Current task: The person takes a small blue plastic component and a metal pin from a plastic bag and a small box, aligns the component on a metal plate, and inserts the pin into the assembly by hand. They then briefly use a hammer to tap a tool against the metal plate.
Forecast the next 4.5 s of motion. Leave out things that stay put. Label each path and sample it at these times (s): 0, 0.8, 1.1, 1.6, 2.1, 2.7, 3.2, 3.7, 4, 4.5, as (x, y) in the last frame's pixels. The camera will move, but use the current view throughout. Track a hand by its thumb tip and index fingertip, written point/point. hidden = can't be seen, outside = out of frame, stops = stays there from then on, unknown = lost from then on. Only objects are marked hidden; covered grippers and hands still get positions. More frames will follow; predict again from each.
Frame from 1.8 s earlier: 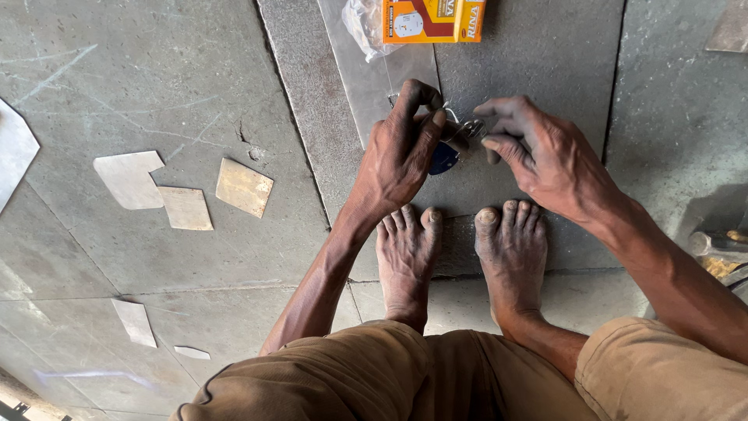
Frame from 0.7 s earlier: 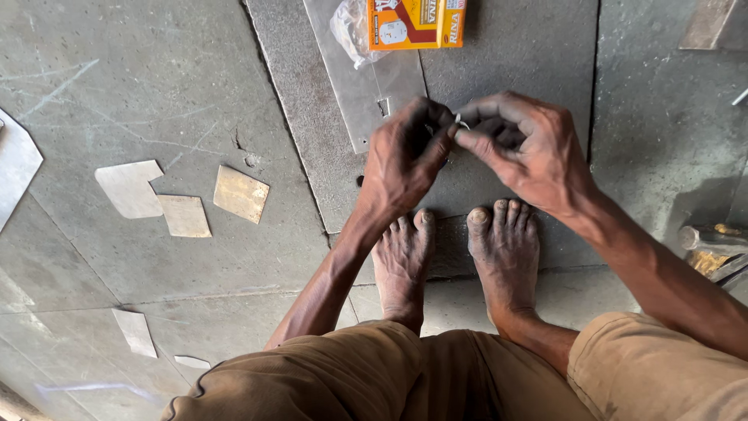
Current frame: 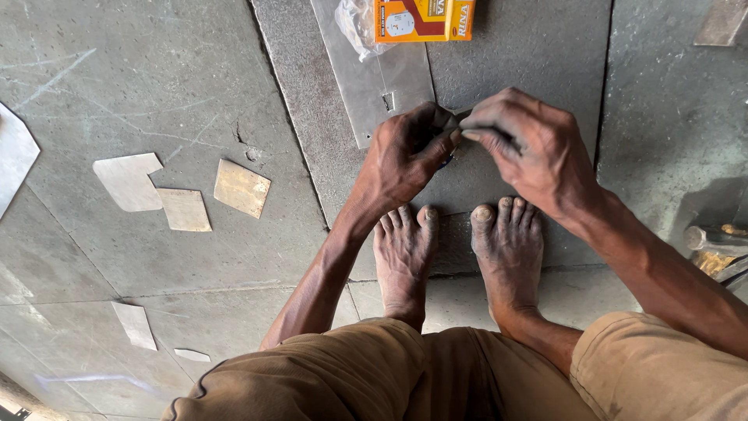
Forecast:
thin wire with small metal keys: (458, 124) (466, 125) (465, 124) (470, 125) (466, 135) (461, 143) (463, 137) (464, 123) (463, 115) (463, 121)
left hand: (455, 132)/(451, 134) (453, 135)/(447, 110) (436, 126)/(435, 123) (459, 140)/(453, 132) (455, 141)/(452, 138) (453, 142)/(450, 142) (447, 139)/(446, 143) (447, 132)/(447, 140) (442, 124)/(440, 128) (454, 134)/(452, 125)
right hand: (472, 130)/(473, 120) (483, 124)/(496, 101) (492, 123)/(508, 99) (492, 127)/(514, 102) (481, 140)/(496, 123) (471, 138)/(473, 128) (473, 128)/(478, 116) (475, 119)/(483, 121) (489, 112)/(490, 109) (477, 118)/(485, 112)

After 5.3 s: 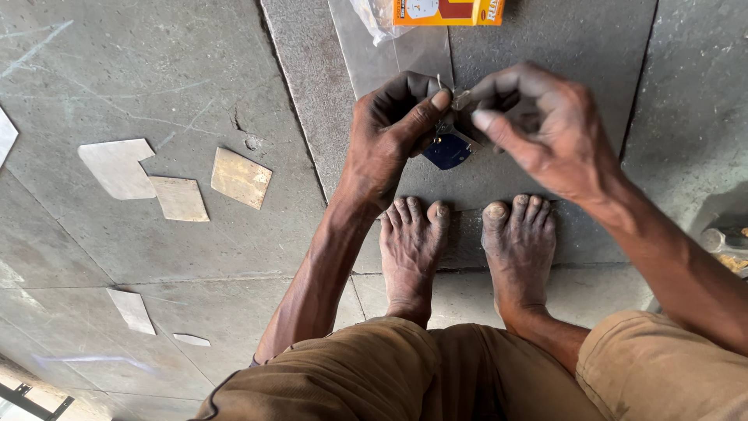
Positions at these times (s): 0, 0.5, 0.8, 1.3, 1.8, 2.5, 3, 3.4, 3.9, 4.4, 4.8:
small dark blue lock component: (448, 151) (448, 151) (448, 151) (448, 151) hidden hidden (480, 123) (485, 109) (454, 110) (460, 105) (460, 96)
thin wire with small metal keys: (456, 101) (463, 100) (461, 103) (459, 117) (478, 129) (484, 128) (466, 120) (478, 118) (443, 122) (442, 117) (450, 120)
left hand: (444, 100)/(446, 109) (452, 107)/(453, 111) (443, 103)/(447, 106) (446, 102)/(449, 108) (458, 90)/(466, 142) (470, 109)/(483, 137) (425, 64)/(416, 114) (420, 57)/(422, 107) (380, 82)/(392, 119) (426, 128)/(423, 96) (426, 128)/(421, 91)
right hand: (481, 116)/(482, 104) (478, 115)/(476, 110) (478, 114)/(473, 109) (466, 132)/(465, 136) (496, 142)/(482, 153) (514, 124)/(512, 147) (608, 101)/(615, 137) (575, 88)/(574, 124) (477, 123)/(470, 119) (475, 127)/(473, 115) (478, 121)/(479, 109)

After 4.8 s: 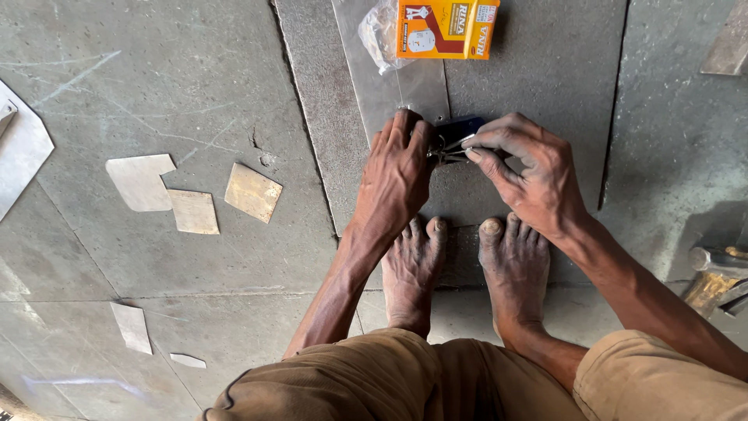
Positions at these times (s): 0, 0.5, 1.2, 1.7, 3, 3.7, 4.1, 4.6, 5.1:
small dark blue lock component: (458, 133) (478, 119) stops
thin wire with small metal keys: (448, 152) (463, 145) (553, 104) (571, 94) (485, 142) (513, 161) (513, 170) (505, 183) (524, 159)
left hand: (425, 158)/(421, 125) (454, 166)/(440, 154) (467, 168)/(470, 152) (431, 168)/(451, 136) (396, 117)/(410, 118) (505, 172)/(498, 178) (500, 185)/(495, 190) (482, 201)/(475, 202) (499, 154)/(496, 159)
right hand: (473, 154)/(473, 143) (479, 161)/(480, 155) (581, 101)/(580, 99) (597, 90)/(590, 88) (653, 116)/(662, 110) (531, 169)/(538, 154) (535, 177)/(536, 169) (524, 207)/(520, 167) (562, 154)/(571, 144)

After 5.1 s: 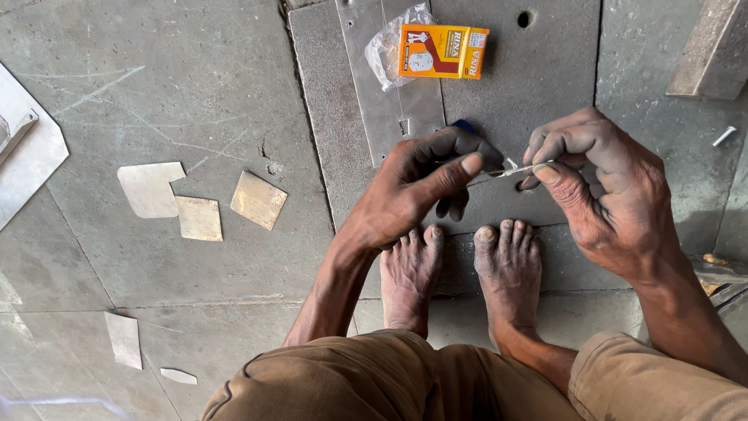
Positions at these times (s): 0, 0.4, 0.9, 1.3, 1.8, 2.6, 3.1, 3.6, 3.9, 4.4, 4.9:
thin wire with small metal keys: (507, 171) (517, 170) (506, 166) (500, 171) (502, 162) (507, 171) (496, 162) (499, 161) (494, 162) (498, 161) (505, 158)
left hand: (484, 166)/(482, 171) (502, 193)/(491, 176) (493, 177)/(494, 163) (501, 189)/(481, 173) (493, 172)/(494, 154) (491, 172)/(486, 173) (486, 170)/(483, 172) (489, 170)/(473, 170) (488, 170)/(476, 171) (490, 170)/(482, 170) (490, 172)/(466, 181)
right hand: (541, 167)/(548, 158) (540, 164)/(545, 156) (521, 170)/(529, 164) (510, 173)/(522, 160) (524, 160)/(517, 156) (520, 161)/(523, 151) (513, 175)/(517, 156) (515, 156)/(533, 145) (512, 164)/(514, 152) (513, 161)/(518, 152) (524, 153)/(540, 146)

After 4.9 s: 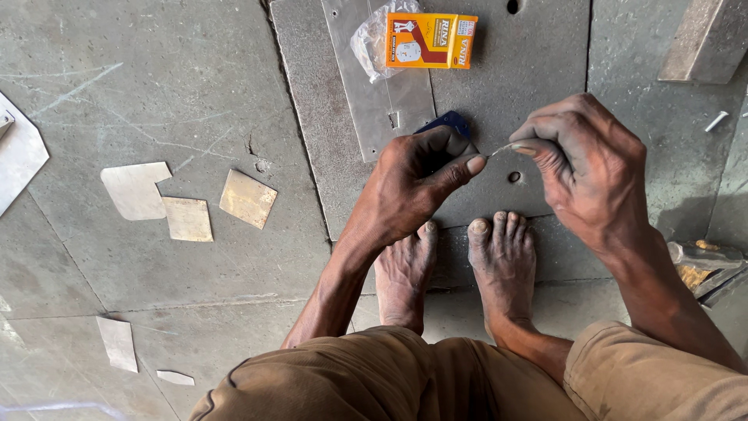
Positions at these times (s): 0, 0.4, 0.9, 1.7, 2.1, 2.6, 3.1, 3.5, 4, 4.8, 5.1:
thin wire with small metal keys: (496, 151) (483, 146) (482, 140) (483, 152) (477, 151) (479, 151) (483, 153) (490, 156) (492, 151) (501, 141) (484, 148)
left hand: (481, 165)/(458, 174) (457, 140)/(450, 156) (463, 153)/(474, 147) (481, 165)/(475, 146) (479, 165)/(470, 156) (471, 158)/(473, 158) (472, 161)/(469, 166) (477, 164)/(471, 172) (474, 159)/(468, 167) stops
right hand: (515, 146)/(530, 137) (522, 139)/(534, 138) (514, 145)/(516, 139) (509, 154)/(511, 156) (500, 154)/(507, 149) (501, 153)/(504, 145) (510, 146)/(521, 141) (517, 147)/(524, 135) (521, 144)/(529, 137) (543, 128)/(547, 117) (538, 146)/(537, 99)

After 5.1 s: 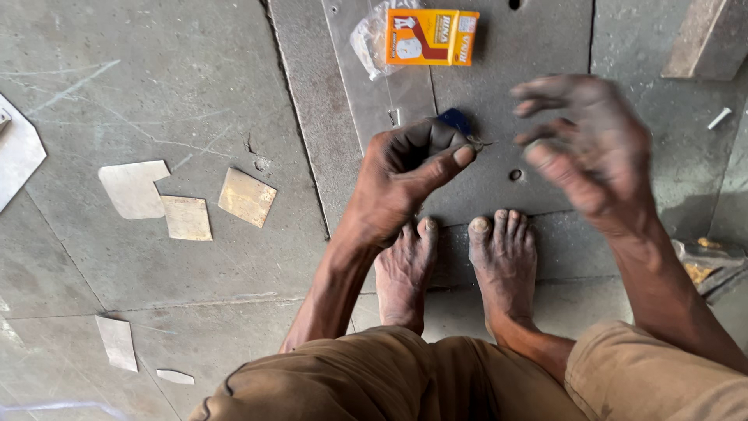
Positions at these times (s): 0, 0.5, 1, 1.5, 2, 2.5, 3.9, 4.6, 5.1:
right hand: (534, 142)/(533, 95) (495, 164)/(495, 160) (512, 161)/(509, 154) (481, 164)/(484, 158) (497, 158)/(499, 156) (507, 148)/(505, 145) (493, 159)/(493, 163) (488, 160)/(486, 157) (483, 160)/(483, 142)

